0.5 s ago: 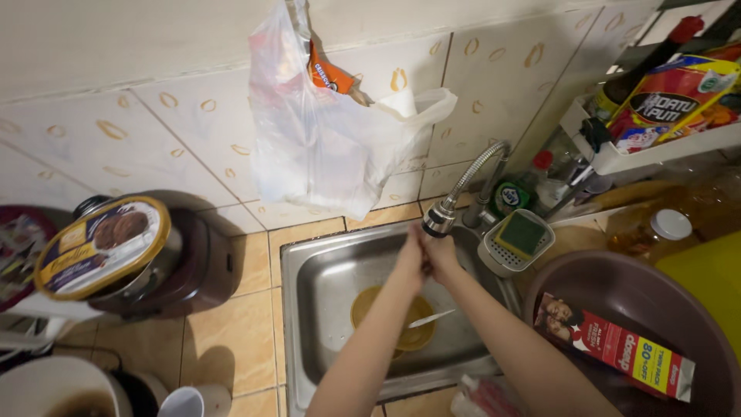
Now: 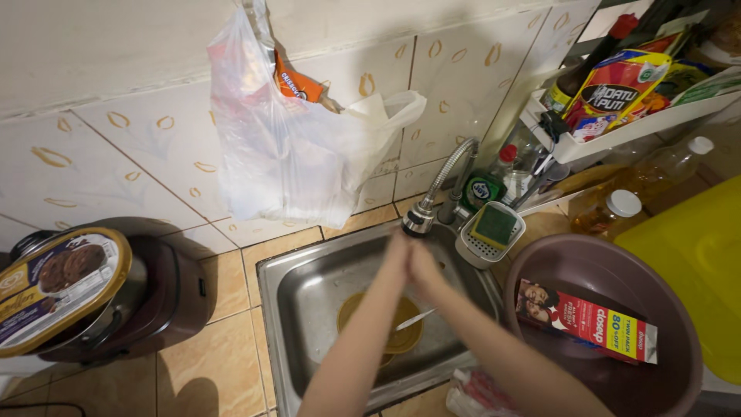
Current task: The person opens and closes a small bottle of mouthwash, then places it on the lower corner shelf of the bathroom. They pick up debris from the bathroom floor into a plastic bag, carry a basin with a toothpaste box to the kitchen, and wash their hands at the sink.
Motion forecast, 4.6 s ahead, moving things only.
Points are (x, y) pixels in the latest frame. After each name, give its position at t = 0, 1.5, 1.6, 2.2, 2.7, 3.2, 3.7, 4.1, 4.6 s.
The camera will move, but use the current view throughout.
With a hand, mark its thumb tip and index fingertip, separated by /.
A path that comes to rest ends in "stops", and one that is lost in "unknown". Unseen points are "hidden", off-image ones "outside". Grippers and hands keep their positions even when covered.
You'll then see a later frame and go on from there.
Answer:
left hand: (401, 224)/(421, 232) (397, 238)/(403, 238) (391, 238)/(395, 248) (402, 243)/(402, 243) (379, 247)/(392, 258) (399, 243)/(406, 248) (362, 253)/(358, 254) (357, 252)/(356, 246) (349, 268)/(346, 265)
right hand: (407, 231)/(391, 242) (405, 241)/(405, 244) (420, 233)/(414, 242) (449, 221)/(446, 218) (459, 203)/(456, 198) (401, 257)/(395, 254) (447, 245)/(431, 251) (422, 268)/(426, 250) (429, 265)/(443, 239)

